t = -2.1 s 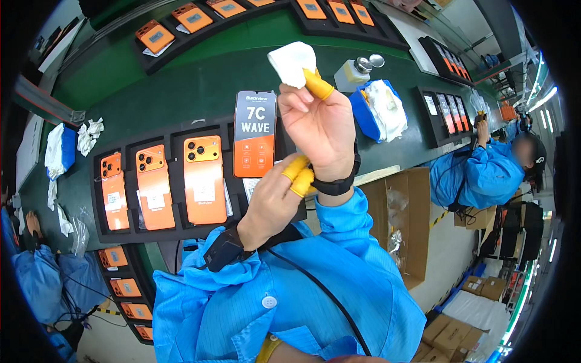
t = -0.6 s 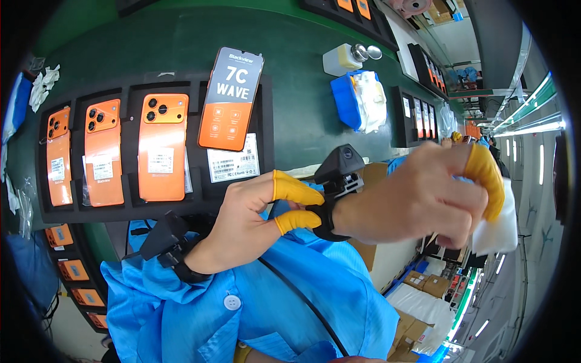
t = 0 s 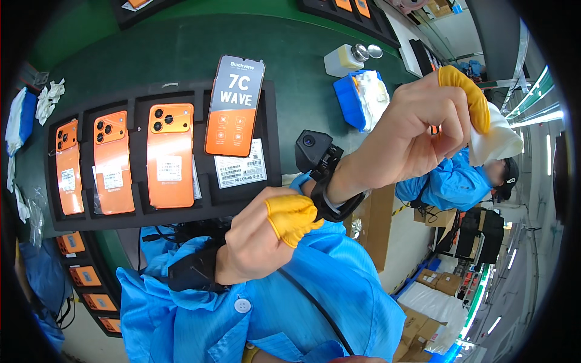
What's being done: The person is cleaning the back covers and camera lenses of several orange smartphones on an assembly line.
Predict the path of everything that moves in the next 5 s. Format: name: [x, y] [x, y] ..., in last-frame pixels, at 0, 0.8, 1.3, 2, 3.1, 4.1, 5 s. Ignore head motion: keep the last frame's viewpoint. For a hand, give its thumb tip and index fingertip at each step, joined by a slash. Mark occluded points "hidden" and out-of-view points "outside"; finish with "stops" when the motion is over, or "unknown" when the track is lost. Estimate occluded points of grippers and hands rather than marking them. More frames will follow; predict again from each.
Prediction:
white cleaning cloth: [497, 140] [481, 135] [406, 37] [264, 4] [200, 43] [174, 168] [186, 50]
left hand: [309, 217]/[306, 207] [313, 208]/[299, 182] [312, 198]/[297, 191] [290, 177]/[286, 158] [243, 144]/[239, 132] [266, 187]/[272, 167] [271, 169]/[272, 153]
right hand: [473, 145]/[474, 124] [462, 181]/[483, 137] [412, 78]/[432, 64] [291, 18]/outside [211, 43]/[206, 32] [224, 190]/[207, 171] [217, 69]/[200, 49]

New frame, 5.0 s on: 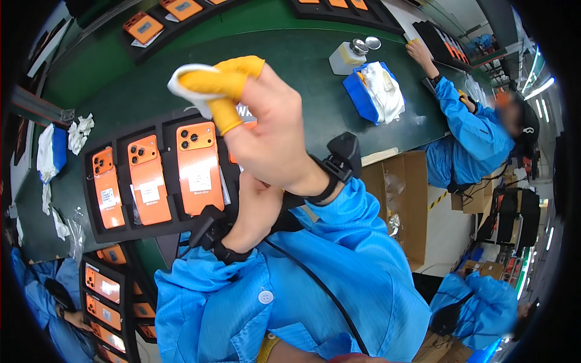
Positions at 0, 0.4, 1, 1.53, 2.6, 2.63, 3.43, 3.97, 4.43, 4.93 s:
white cleaning cloth: [186, 83] [187, 111] [207, 88] [182, 127] [487, 263] [486, 264] [463, 298] [324, 62] [286, 92] [278, 112]
left hand: [289, 171]/[288, 156] [316, 190]/[308, 167] [292, 173]/[284, 160] [286, 207]/[280, 192] [328, 230]/[328, 214] [327, 230]/[328, 215] [326, 213]/[322, 182] [256, 185]/[249, 157] [227, 177]/[198, 149] [216, 174]/[194, 155]
right hand: [215, 93]/[197, 80] [212, 120]/[213, 117] [224, 99]/[216, 91] [213, 148]/[190, 132] [477, 230]/[486, 228] [477, 231]/[484, 231] [467, 248]/[470, 252] [335, 74]/[330, 58] [299, 101]/[293, 86] [288, 115]/[279, 102]

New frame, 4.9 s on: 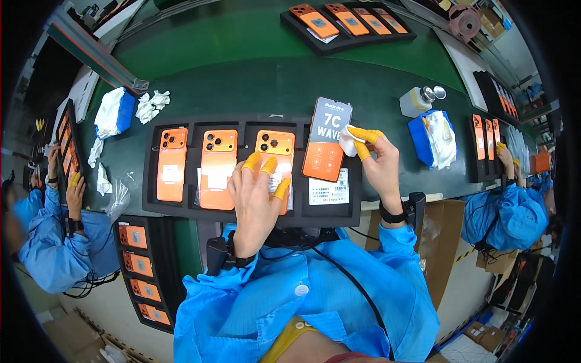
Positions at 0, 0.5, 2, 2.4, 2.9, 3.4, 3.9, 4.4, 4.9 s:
white cleaning cloth: [349, 140] [345, 146] [344, 142] [355, 152] [441, 99] [426, 89] [282, 185] [286, 198] [295, 123]
orange smartphone: [274, 167] [274, 167] [274, 167] [274, 167] [288, 175] [270, 149] [276, 154] [287, 151] [280, 167]
left hand: [282, 183]/[267, 160] [286, 196]/[260, 186] [283, 200]/[273, 195] [291, 202]/[277, 196] [276, 203]/[259, 186] [269, 186]/[258, 176] [280, 205]/[271, 204] [282, 205]/[276, 202] [281, 201]/[270, 196]
right hand: [357, 145]/[351, 132] [352, 149]/[348, 138] [353, 141]/[350, 133] [360, 150]/[358, 141] [442, 116]/[444, 108] [427, 103]/[427, 92] [299, 205]/[287, 195] [305, 202]/[294, 197] [306, 162]/[300, 155]

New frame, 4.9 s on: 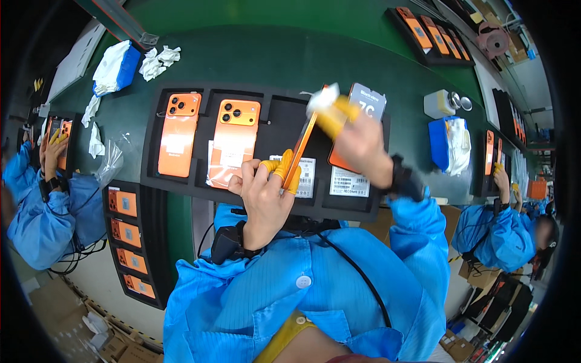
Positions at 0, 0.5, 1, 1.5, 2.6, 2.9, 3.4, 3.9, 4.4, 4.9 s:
white cleaning cloth: [322, 98] [326, 81] [334, 92] [315, 118] [329, 90] [285, 185] [281, 154] [318, 60] [320, 67] [330, 61]
orange smartphone: [303, 142] [303, 130] [305, 125] [282, 136] [304, 166] [287, 127] [277, 114] [304, 97] stops
left hand: [291, 178]/[281, 171] [291, 173]/[280, 154] [298, 144]/[296, 131] [277, 141]/[268, 131] [284, 153]/[308, 157] [265, 137]/[295, 138] [256, 127]/[287, 129] [290, 102]/[306, 98] [291, 99]/[301, 92] [291, 101]/[301, 95]
right hand: [326, 141]/[322, 133] [336, 102]/[325, 83] [342, 121]/[335, 98] [320, 167]/[311, 139] [337, 121]/[329, 98] [303, 200]/[286, 196] [305, 178]/[284, 170] [328, 80]/[316, 60] [323, 101]/[316, 76] [334, 105]/[327, 80]

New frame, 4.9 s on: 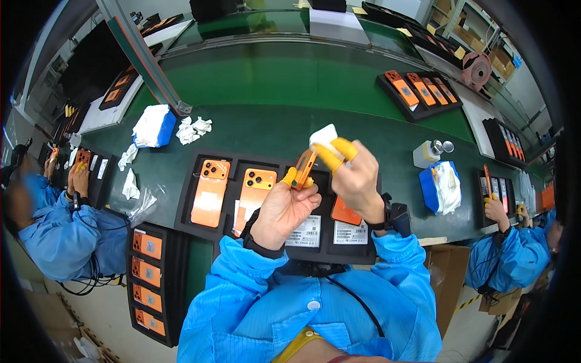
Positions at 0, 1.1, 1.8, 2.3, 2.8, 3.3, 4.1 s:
white cleaning cloth: [323, 138] [364, 170] [373, 188] [380, 186] [391, 174] [384, 179] [379, 182]
orange smartphone: [254, 201] [254, 201] [254, 201] [254, 201] [254, 201] [254, 201] [266, 205]
left hand: [297, 171]/[304, 166] [248, 222]/[239, 211] [248, 222]/[238, 210] [232, 218]/[229, 210] [251, 215]/[243, 212] [268, 223]/[244, 211] [273, 230]/[243, 216]
right hand: [329, 172]/[321, 153] [369, 180]/[363, 166] [378, 195]/[373, 182] [385, 189]/[381, 175] [394, 179]/[393, 166] [388, 184]/[388, 169] [384, 187]/[381, 175]

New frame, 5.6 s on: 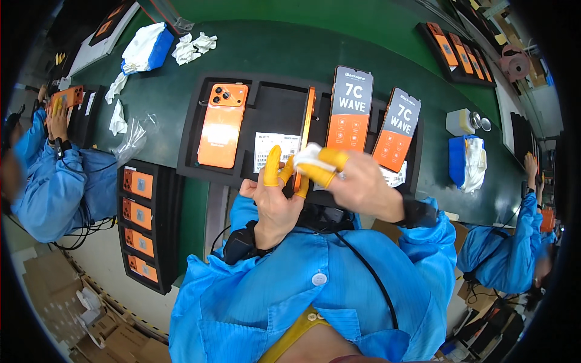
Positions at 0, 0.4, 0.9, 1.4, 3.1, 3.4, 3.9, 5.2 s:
white cleaning cloth: [309, 158] [307, 111] [311, 85] [348, 110] [295, 184] [306, 81] [331, 84] [278, 166]
orange smartphone: [304, 136] [301, 143] [305, 126] [303, 137] [297, 135] [296, 148] [307, 115] [261, 87]
left hand: [301, 176]/[276, 151] [298, 177]/[286, 165] [312, 146]/[293, 139] [285, 150]/[279, 131] [277, 135]/[310, 144] [283, 138]/[307, 143] [291, 117]/[308, 107] [268, 103]/[255, 100]
right hand: [325, 181]/[309, 168] [318, 141]/[307, 126] [328, 108]/[309, 92] [348, 152]/[342, 123] [311, 208]/[298, 203] [332, 111]/[306, 85] [340, 124]/[323, 96] [299, 191]/[294, 183]

